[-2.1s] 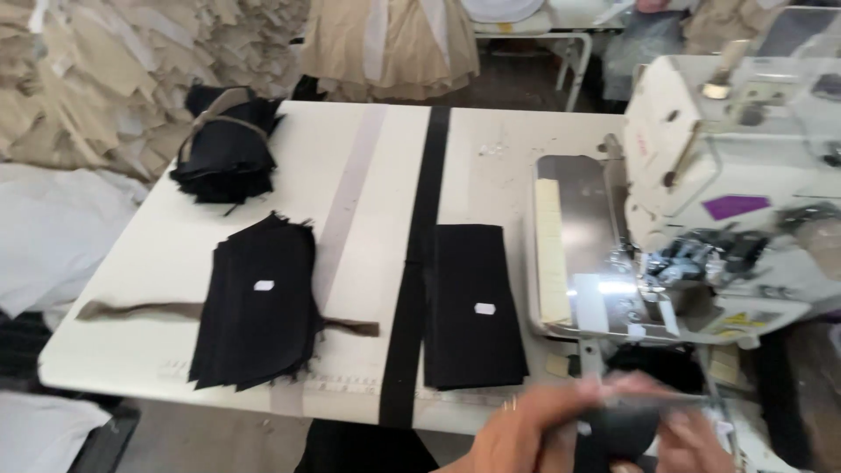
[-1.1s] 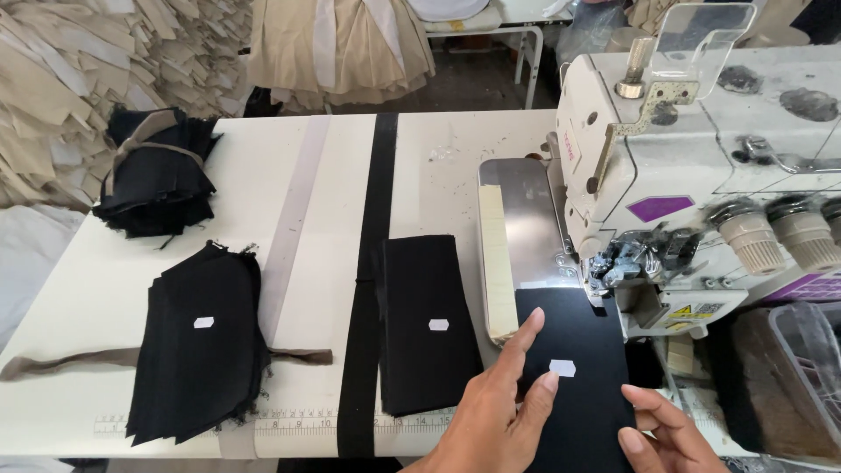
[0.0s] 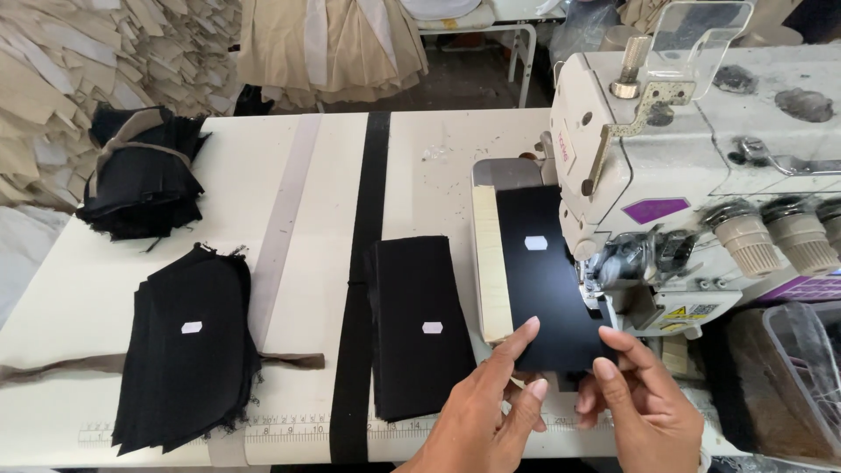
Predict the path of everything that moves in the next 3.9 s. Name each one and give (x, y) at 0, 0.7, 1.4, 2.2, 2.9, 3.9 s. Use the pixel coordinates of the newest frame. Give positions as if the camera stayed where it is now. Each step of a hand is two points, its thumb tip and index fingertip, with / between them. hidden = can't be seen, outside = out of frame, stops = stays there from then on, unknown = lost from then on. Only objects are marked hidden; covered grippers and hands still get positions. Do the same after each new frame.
black fabric piece with white sticker: (545, 279) (513, 161) (286, 345) (507, 406) (188, 341) (190, 344)
left hand: (541, 387)/(538, 320) (492, 124)/(482, 138) (247, 386)/(259, 355) (448, 411)/(456, 402) (174, 328)/(127, 296) (382, 418)/(377, 394)
right hand: (602, 366)/(606, 331) (454, 420)/(444, 387) (459, 422)/(454, 400) (632, 340)/(622, 321) (446, 412)/(427, 388) (427, 430)/(422, 408)

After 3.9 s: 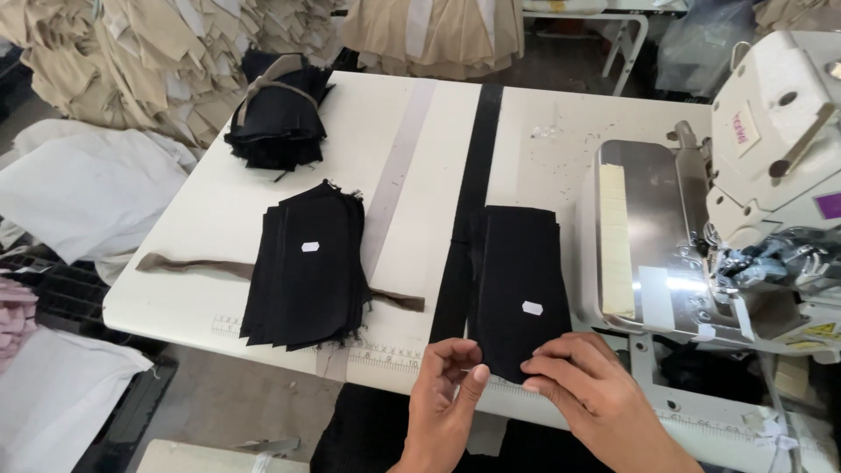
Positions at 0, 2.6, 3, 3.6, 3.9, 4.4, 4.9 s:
black fabric piece with white sticker: (523, 296) (680, 385) (682, 394) (684, 384) (685, 381) (684, 361) (689, 324)
left hand: (481, 368)/(473, 347) (668, 390)/(653, 319) (671, 396)/(654, 323) (662, 381)/(642, 308) (666, 380)/(647, 307) (664, 378)/(665, 316) (664, 375)/(663, 316)
right hand: (528, 387)/(525, 366) (730, 455)/(735, 416) (727, 465)/(728, 423) (734, 432)/(731, 401) (725, 435)/(730, 398) (715, 426)/(722, 393) (718, 395)/(728, 368)

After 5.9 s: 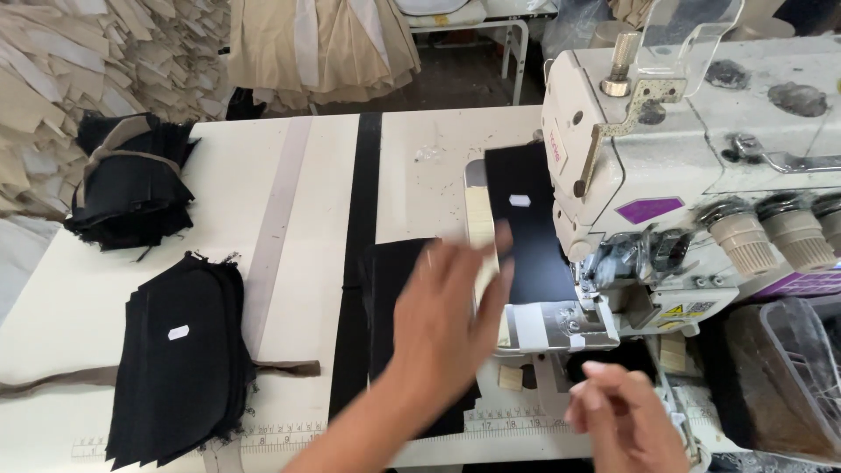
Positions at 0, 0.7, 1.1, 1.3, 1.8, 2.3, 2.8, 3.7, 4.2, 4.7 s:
black fabric piece with white sticker: (528, 226) (270, 152) (171, 350) stops
black fabric piece with white sticker: (392, 296) (392, 296) (392, 296) (395, 348) (584, 423) (567, 401) (567, 395) (554, 330) (541, 262) (523, 168)
left hand: (510, 272)/(503, 228) (249, 162)/(231, 124) (177, 366)/(129, 335) (430, 471)/(373, 429) (519, 411)/(493, 328) (528, 390)/(520, 331) (531, 393)/(520, 330) (529, 391)/(524, 331) (528, 393)/(525, 332) (504, 151)/(480, 148)
right hand: (589, 395)/(582, 369) (435, 446)/(424, 402) (450, 415)/(439, 392) (476, 427)/(464, 409) (600, 470)/(621, 440) (601, 430)/(598, 391) (610, 421)/(603, 382) (598, 387)/(596, 358) (603, 371)/(598, 342) (478, 438)/(465, 422)

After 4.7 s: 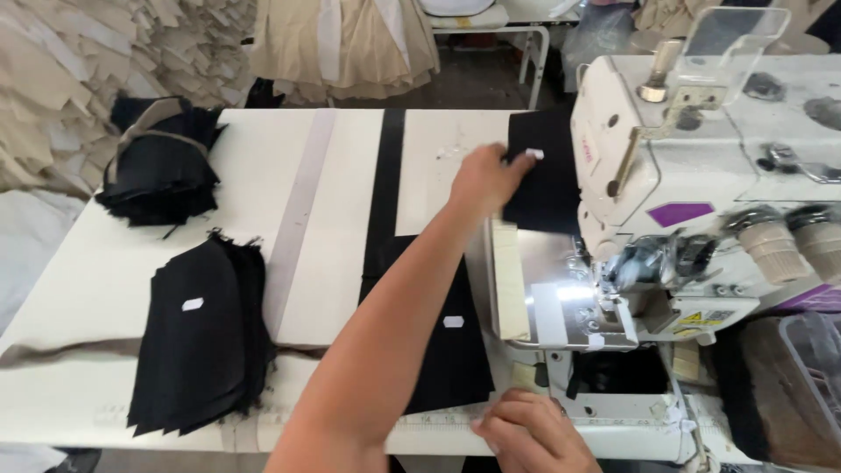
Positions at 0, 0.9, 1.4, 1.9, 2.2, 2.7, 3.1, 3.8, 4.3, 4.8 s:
black fabric piece with white sticker: (544, 173) (196, 331) stops
black fabric piece with white sticker: (449, 331) (449, 331) (432, 320) (597, 459) (579, 406) (583, 398) (582, 397) (578, 358) (568, 280) (553, 194)
left hand: (526, 155)/(502, 151) (210, 329)/(151, 294) (416, 439)/(391, 403) (552, 464)/(562, 411) (559, 393)/(531, 319) (562, 375)/(551, 318) (561, 375)/(554, 317) (557, 382)/(559, 325) (554, 382)/(552, 320) (533, 245)/(514, 198)
right hand: (489, 436)/(477, 418) (454, 415)/(444, 379) (472, 397)/(468, 373) (601, 469)/(644, 373) (618, 463)/(626, 413) (616, 447)/(620, 407) (611, 449)/(617, 409) (610, 422)/(615, 383) (606, 374)/(608, 341) (578, 398)/(579, 366)

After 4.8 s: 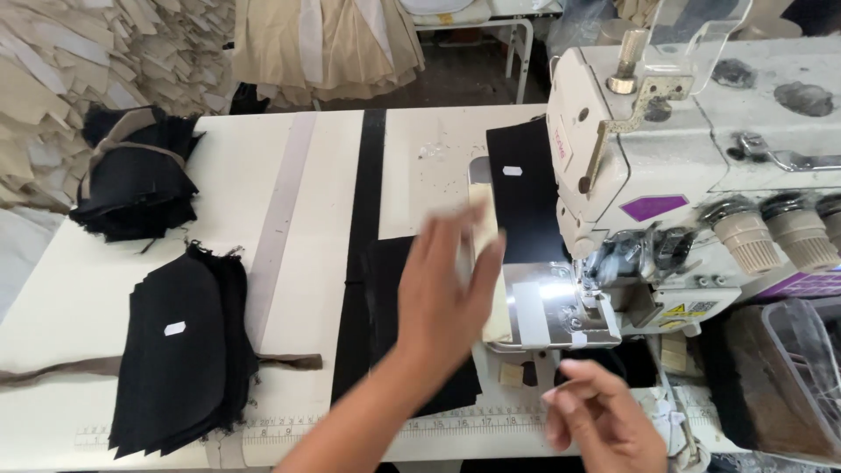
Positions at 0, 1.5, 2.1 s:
black fabric piece with white sticker: (524, 194) (291, 348) (337, 347)
left hand: (507, 247)/(487, 199) (300, 420)/(268, 386) (304, 383)/(277, 336)
right hand: (561, 398)/(561, 366) (559, 422)/(544, 395) (668, 367)/(663, 351)

